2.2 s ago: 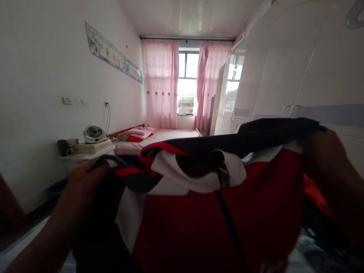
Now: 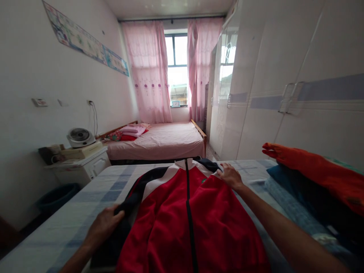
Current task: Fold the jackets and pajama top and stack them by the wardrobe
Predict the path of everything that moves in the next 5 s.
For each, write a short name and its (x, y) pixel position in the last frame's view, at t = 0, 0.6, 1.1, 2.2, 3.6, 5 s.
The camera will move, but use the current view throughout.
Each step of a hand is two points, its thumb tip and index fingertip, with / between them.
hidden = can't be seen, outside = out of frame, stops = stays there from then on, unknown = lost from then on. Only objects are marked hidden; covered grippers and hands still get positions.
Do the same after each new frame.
red and navy track jacket: (189, 216) (196, 208) (195, 225) (196, 222) (201, 233) (196, 200)
left hand: (121, 206)/(122, 207) (157, 199)/(159, 193) unknown
right hand: (220, 171)/(220, 166) (232, 166)/(235, 166) outside (273, 255)/(265, 244) unknown

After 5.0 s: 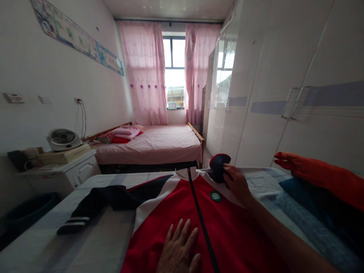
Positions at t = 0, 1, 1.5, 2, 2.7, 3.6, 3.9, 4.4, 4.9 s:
red and navy track jacket: (199, 224) (204, 236) (210, 236) (207, 253) (209, 250) (203, 248) (208, 240) (191, 229) (193, 224)
left hand: (194, 254)/(198, 228) (194, 192)/(188, 180) (182, 201)/(181, 199) (157, 263)/(164, 263) outside/(176, 272) unknown
right hand: (225, 175)/(223, 172) (237, 226)/(231, 212) (238, 227)/(230, 213) (247, 217)/(235, 204) (252, 211)/(244, 208) (256, 209)/(247, 205) (234, 201)/(230, 195) (233, 206)/(229, 201) (232, 205)/(231, 190)

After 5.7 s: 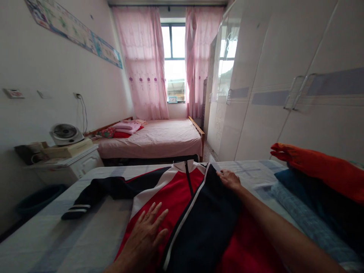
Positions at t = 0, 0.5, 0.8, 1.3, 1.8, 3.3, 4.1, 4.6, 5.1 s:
red and navy track jacket: (193, 224) (190, 224) (194, 230) (190, 238) (191, 218) (194, 228) (193, 215) (188, 217) (194, 233)
left hand: (165, 228)/(170, 211) (157, 230)/(159, 213) (148, 245)/(152, 222) (116, 193)/(116, 193) (114, 181)/(109, 180) (138, 201)/(142, 190) (170, 171)/(169, 167) (152, 190)/(162, 178) (139, 197)/(146, 191)
right hand: (217, 172)/(220, 172) (211, 170)/(211, 165) (219, 186)/(216, 176) (201, 214)/(196, 199) (200, 223)/(196, 211) unknown

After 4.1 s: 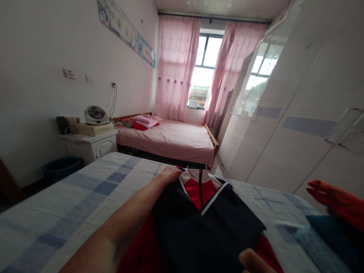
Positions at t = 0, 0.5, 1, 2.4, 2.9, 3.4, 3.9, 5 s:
red and navy track jacket: (199, 231) (195, 232) (202, 254) (201, 249) (200, 230) (194, 217) (200, 236) outside
left hand: (183, 175)/(182, 172) (164, 190)/(175, 181) (150, 194)/(157, 189) (194, 205)/(196, 191) (199, 245)/(208, 227) (202, 252)/(208, 230) (200, 248)/(208, 231) outside

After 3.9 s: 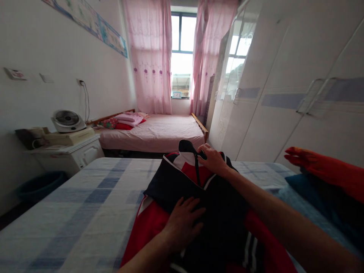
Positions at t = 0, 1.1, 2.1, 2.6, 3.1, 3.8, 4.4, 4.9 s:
red and navy track jacket: (202, 216) outside (210, 264) (210, 262) (210, 271) outside outside outside
left hand: (203, 226)/(208, 210) outside (165, 223)/(164, 207) (164, 223)/(163, 207) (165, 222)/(162, 205) (135, 247)/(134, 225) outside/(148, 259) outside/(230, 209)
right hand: (200, 156)/(198, 153) outside (263, 201)/(255, 192) (274, 198)/(266, 200) (271, 199)/(267, 196) (242, 246)/(240, 216) (212, 264)/(210, 225) outside

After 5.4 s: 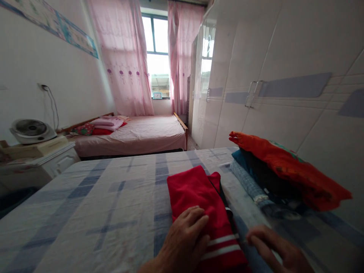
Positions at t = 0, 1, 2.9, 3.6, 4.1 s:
red and navy track jacket: (202, 216) (207, 223) (204, 222) (207, 223) (211, 223)
left hand: (206, 237)/(213, 219) (194, 269)/(198, 267) (172, 270)/outside (181, 215)/(179, 205) (197, 201)/(202, 206)
right hand: (247, 236)/(242, 240) (213, 179)/(214, 168) (184, 170)/(186, 177) (220, 186)/(221, 178) (226, 199)/(225, 192)

